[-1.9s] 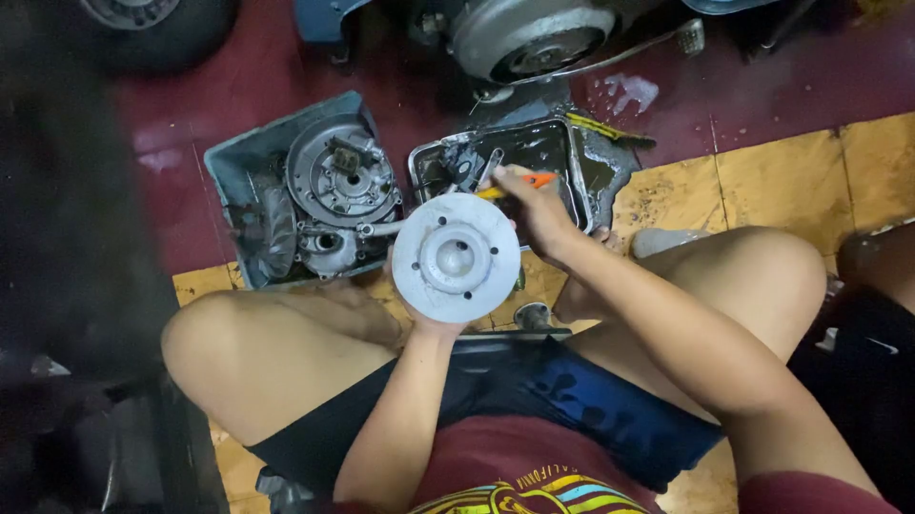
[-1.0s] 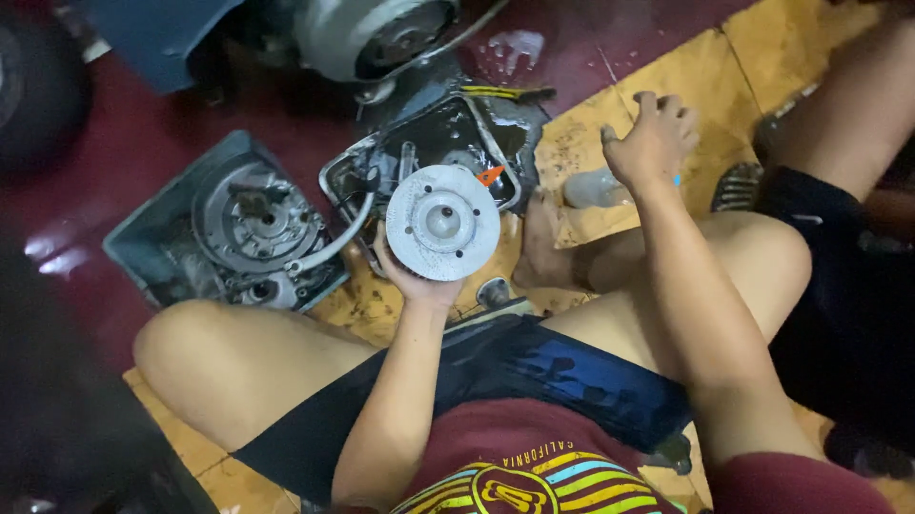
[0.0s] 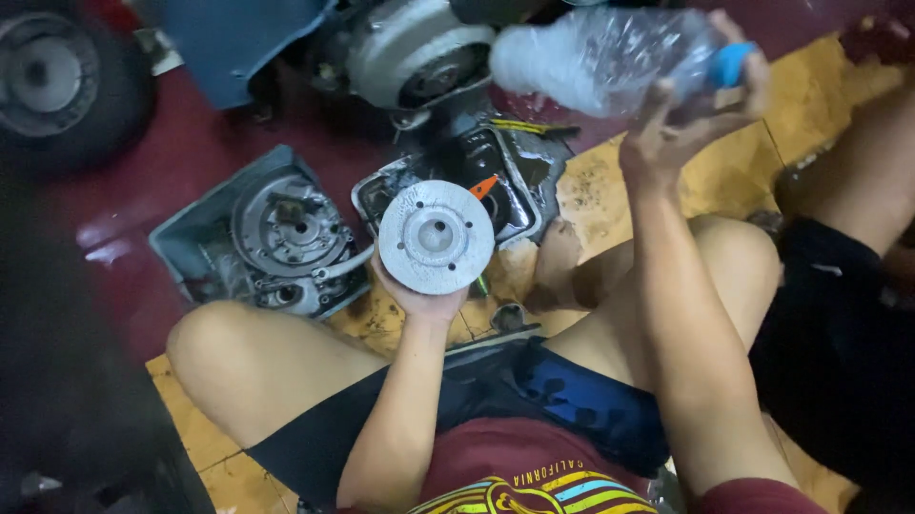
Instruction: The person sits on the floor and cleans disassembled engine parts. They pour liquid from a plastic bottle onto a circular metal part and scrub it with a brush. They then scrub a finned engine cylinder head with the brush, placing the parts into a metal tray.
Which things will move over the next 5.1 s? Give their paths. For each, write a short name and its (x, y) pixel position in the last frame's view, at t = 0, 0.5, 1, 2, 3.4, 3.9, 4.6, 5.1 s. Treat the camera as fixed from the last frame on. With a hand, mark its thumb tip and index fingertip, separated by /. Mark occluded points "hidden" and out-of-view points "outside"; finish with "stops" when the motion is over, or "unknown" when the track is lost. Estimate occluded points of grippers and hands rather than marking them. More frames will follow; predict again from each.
round silver metal flywheel: (436, 237) (401, 257) (399, 254) (412, 244) (403, 240) (426, 237) stops
clear plastic bottle with blue cap: (618, 63) (492, 110) (347, 151) (526, 47) (429, 163) (568, 196) (514, 214) (538, 196)
left hand: (395, 240)/(434, 214) (353, 264)/(386, 229) (351, 266)/(382, 229) (356, 255)/(389, 219) (353, 248)/(388, 212) (365, 246)/(400, 211) (359, 252)/(395, 212) (357, 249)/(394, 211)
right hand: (667, 80)/(747, 60) outside (594, 26)/outside (625, 62)/(593, 32) (538, 66)/(545, 63) (485, 232)/(496, 192) (490, 204)/(498, 197) (511, 182)/(513, 175)

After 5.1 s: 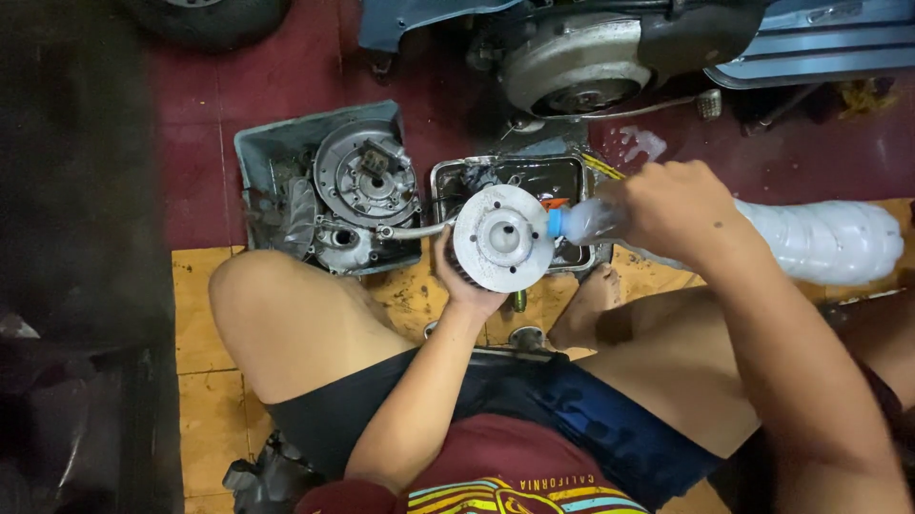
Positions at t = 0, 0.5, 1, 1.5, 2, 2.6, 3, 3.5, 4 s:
clear plastic bottle with blue cap: (741, 233) (720, 236) (716, 235) (716, 230) (707, 233) (698, 233) (710, 238) (729, 250) (721, 254)
right hand: (629, 219)/(628, 214) (630, 249)/(604, 228) (618, 252)/(598, 229) (620, 243)/(597, 215) (603, 257)/(578, 220) (611, 254)/(588, 230) (603, 243)/(590, 214) (609, 244)/(589, 227) (602, 233)/(600, 234)

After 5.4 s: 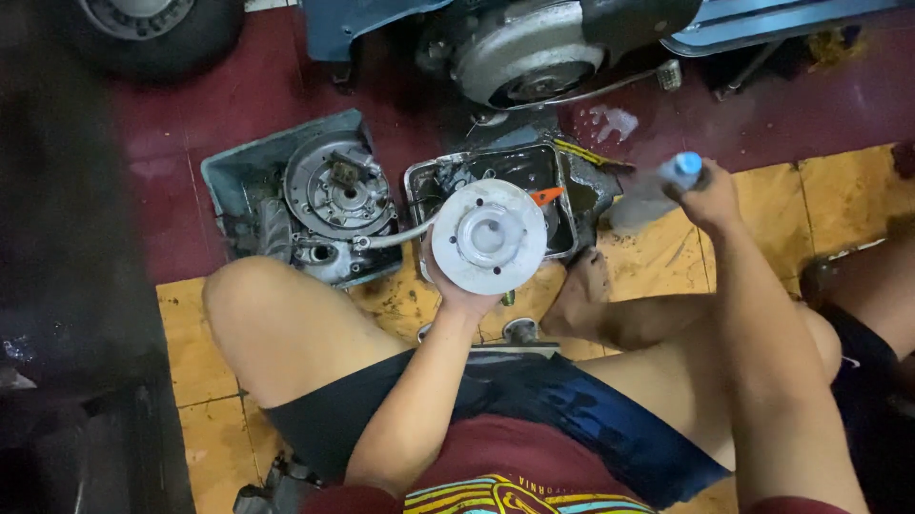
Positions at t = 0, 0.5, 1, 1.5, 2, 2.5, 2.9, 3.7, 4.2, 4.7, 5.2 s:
round silver metal flywheel: (489, 236) (502, 239) (493, 246) (467, 257) (474, 259) (486, 253) stops
clear plastic bottle with blue cap: (652, 196) (671, 210) (671, 181) stops
brush with orange-tipped handle: (543, 197) (543, 197) (559, 207) (625, 200) (601, 187) (546, 215) (547, 228) (533, 234) (532, 230) (539, 235) (544, 237)
left hand: (439, 226)/(478, 209) (443, 225)/(484, 209) (435, 229)/(476, 211) (403, 247)/(444, 225) (410, 243)/(451, 222) (424, 240)/(466, 222) (430, 233)/(473, 216) stops
right hand: (660, 185)/(677, 169) (682, 206)/(715, 194) (574, 216)/(561, 183) (698, 141)/(663, 185) (637, 116)/(636, 169) (572, 209)/(571, 216) (556, 237)/(551, 240) (542, 255)/(538, 245) (547, 247)/(539, 237) (550, 239)/(539, 235) (538, 250)/(525, 248)

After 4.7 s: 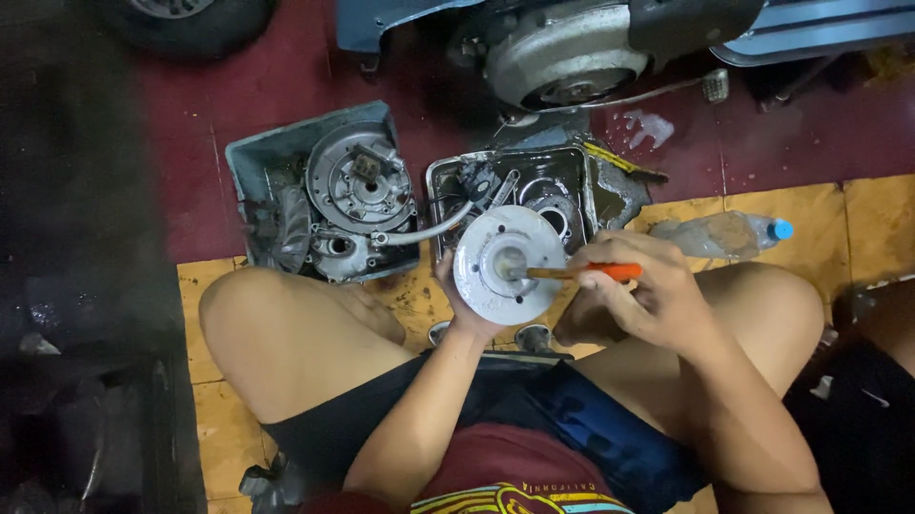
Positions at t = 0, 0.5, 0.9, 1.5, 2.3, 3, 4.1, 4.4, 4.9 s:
brush with orange-tipped handle: (570, 273) (575, 274) (568, 272) (569, 269) (566, 267) (550, 256) (602, 255) (587, 262) (571, 262)
right hand: (580, 271)/(568, 265) (566, 281)/(552, 277) (561, 286)/(551, 269) (567, 277)/(553, 268) (553, 272)/(534, 264) (550, 270)/(529, 254) (609, 251)/(589, 253) (587, 263)/(568, 262) (563, 269)/(549, 261)

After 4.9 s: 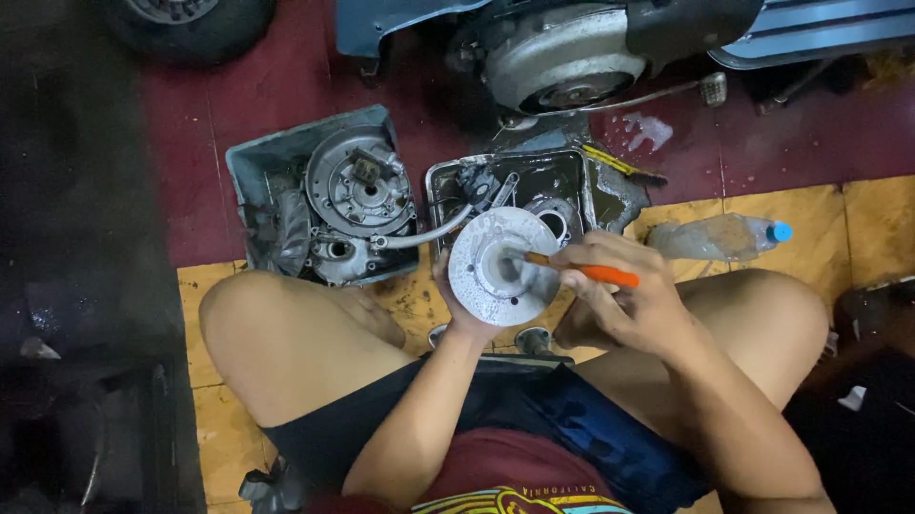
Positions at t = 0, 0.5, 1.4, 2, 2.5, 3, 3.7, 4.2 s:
brush with orange-tipped handle: (569, 266) (567, 282) (558, 279) (554, 277) (596, 263) (565, 288) (562, 283) (569, 269)
right hand: (561, 272)/(548, 264) (555, 286)/(538, 284) (558, 283)/(534, 277) (553, 284)/(534, 272) (591, 260)/(586, 257) (562, 297)/(543, 290) (556, 297)/(545, 282) (562, 277)/(543, 266)

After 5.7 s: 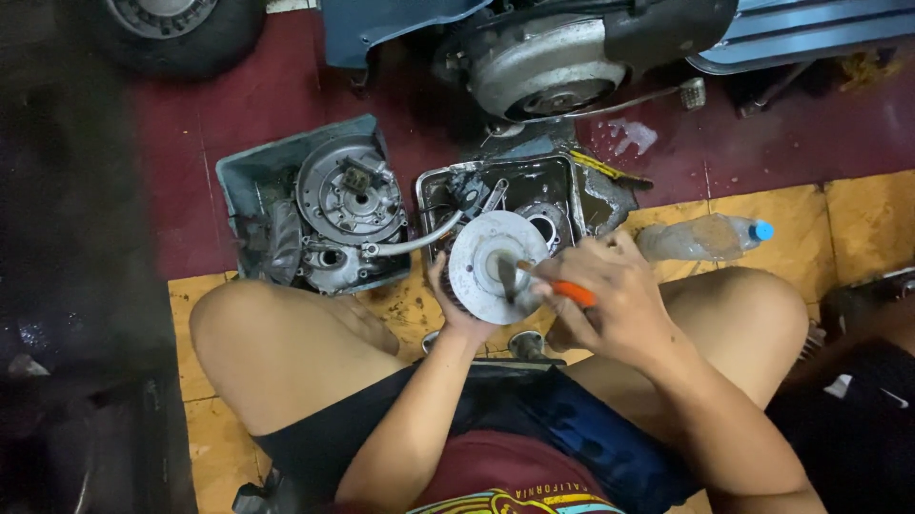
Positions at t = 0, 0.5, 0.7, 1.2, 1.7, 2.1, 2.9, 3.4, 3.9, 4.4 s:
brush with orange-tipped handle: (548, 283) (558, 285) (559, 279) (546, 285) (546, 285) (569, 279) (599, 240) (573, 244) (565, 254) (562, 263)
right hand: (544, 291)/(533, 275) (547, 294)/(530, 286) (554, 288)/(538, 277) (547, 292)/(523, 282) (541, 294)/(521, 284) (568, 289)/(552, 284) (599, 244)/(583, 240) (577, 248)/(555, 235) (562, 263)/(548, 250) (566, 267)/(544, 256)

